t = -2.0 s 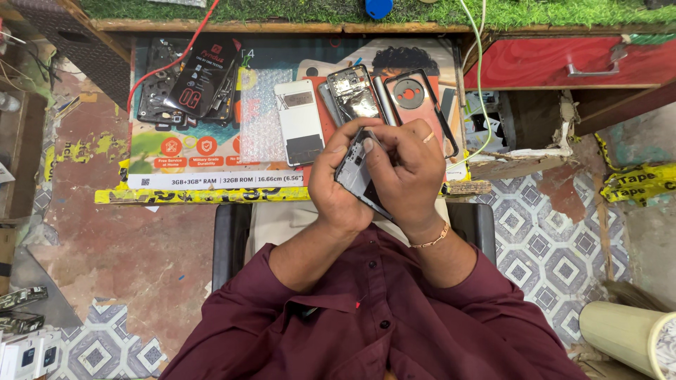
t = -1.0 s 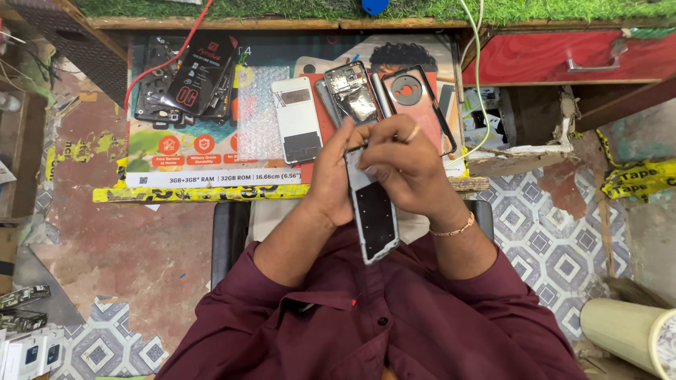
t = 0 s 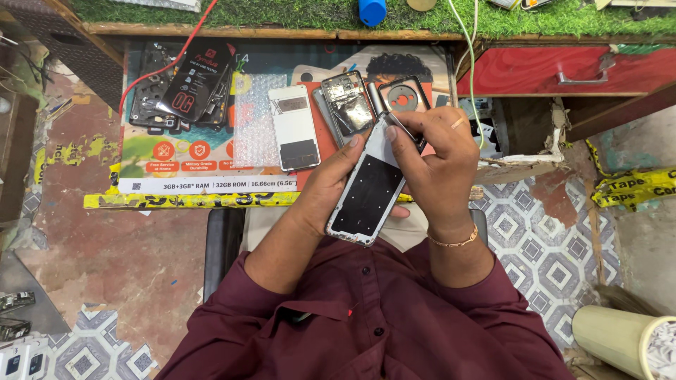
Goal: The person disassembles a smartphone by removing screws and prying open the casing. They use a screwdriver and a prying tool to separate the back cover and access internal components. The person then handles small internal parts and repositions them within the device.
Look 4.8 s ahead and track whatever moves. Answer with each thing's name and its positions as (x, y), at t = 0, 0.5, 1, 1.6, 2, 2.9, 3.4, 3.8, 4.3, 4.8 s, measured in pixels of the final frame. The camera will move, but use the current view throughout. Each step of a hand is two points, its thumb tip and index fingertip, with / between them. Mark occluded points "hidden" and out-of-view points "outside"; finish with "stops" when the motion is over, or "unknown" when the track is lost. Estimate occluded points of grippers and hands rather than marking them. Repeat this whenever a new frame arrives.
thin metal prying tool: (406, 129) (398, 145) (402, 141) (400, 147) (402, 142) (407, 131) (403, 137) (400, 142) (395, 142) (390, 142)
left hand: (351, 134)/(390, 130) (354, 137)/(394, 134) (358, 140)/(395, 139) (356, 141)/(394, 156) (354, 139)/(391, 159) (358, 141)/(398, 147) (361, 142)/(394, 153) (359, 137)/(392, 150) (360, 136)/(395, 157) (356, 137)/(387, 152)
right hand: (390, 129)/(397, 118) (385, 142)/(387, 131) (385, 141)/(390, 132) (381, 148)/(386, 143) (372, 155)/(375, 149) (391, 132)/(398, 121) (390, 133)/(396, 124) (386, 139)/(391, 128) (385, 139)/(388, 131) (374, 149)/(377, 143)

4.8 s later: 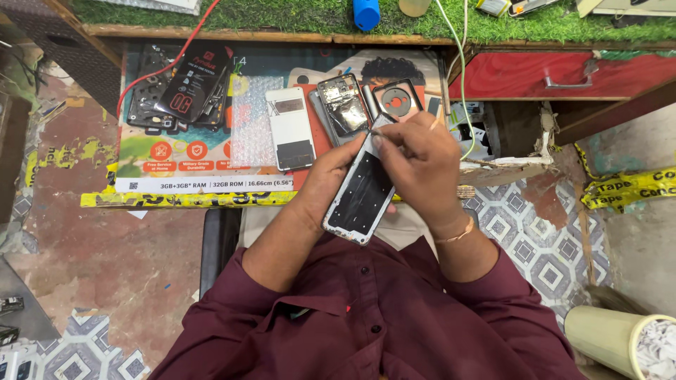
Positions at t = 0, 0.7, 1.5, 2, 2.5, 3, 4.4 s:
silver and black smartphone chassis: (364, 180) (367, 165) (367, 161) (367, 157) (366, 167) (376, 174) (372, 168)
thin metal prying tool: (389, 141) (372, 163) (354, 186) (370, 162) (387, 137) (404, 111) (372, 171)
left hand: (355, 137)/(385, 152) (352, 124)/(382, 131) (351, 119)/(376, 131) (349, 117)/(378, 127) (353, 118)/(380, 130) (361, 127)/(396, 135) (352, 126)/(381, 136)
right hand: (373, 149)/(376, 142) (347, 184)/(349, 177) (345, 189)/(346, 181) (340, 195)/(343, 190) (355, 192)/(347, 187) (397, 119)/(404, 110) (362, 173)/(367, 165)

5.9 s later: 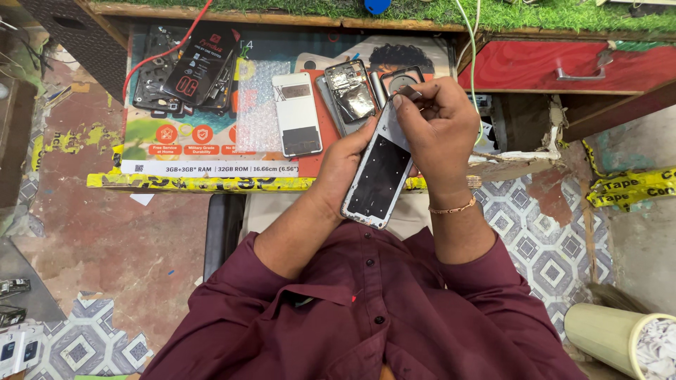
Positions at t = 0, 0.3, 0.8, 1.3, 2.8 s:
silver and black smartphone chassis: (382, 161) (380, 161) (375, 144) (379, 143) (415, 192)
thin metal prying tool: (413, 96) (407, 98) hidden hidden (539, 159)
left hand: (369, 116)/(403, 127) (367, 116)/(394, 120) (359, 97)/(395, 113) (358, 96)/(394, 97) (383, 121)/(445, 159)
right hand: (400, 97)/(409, 98) (398, 99)/(407, 97) (351, 183)/(352, 175) (356, 182)/(357, 156) (530, 171)/(534, 154)

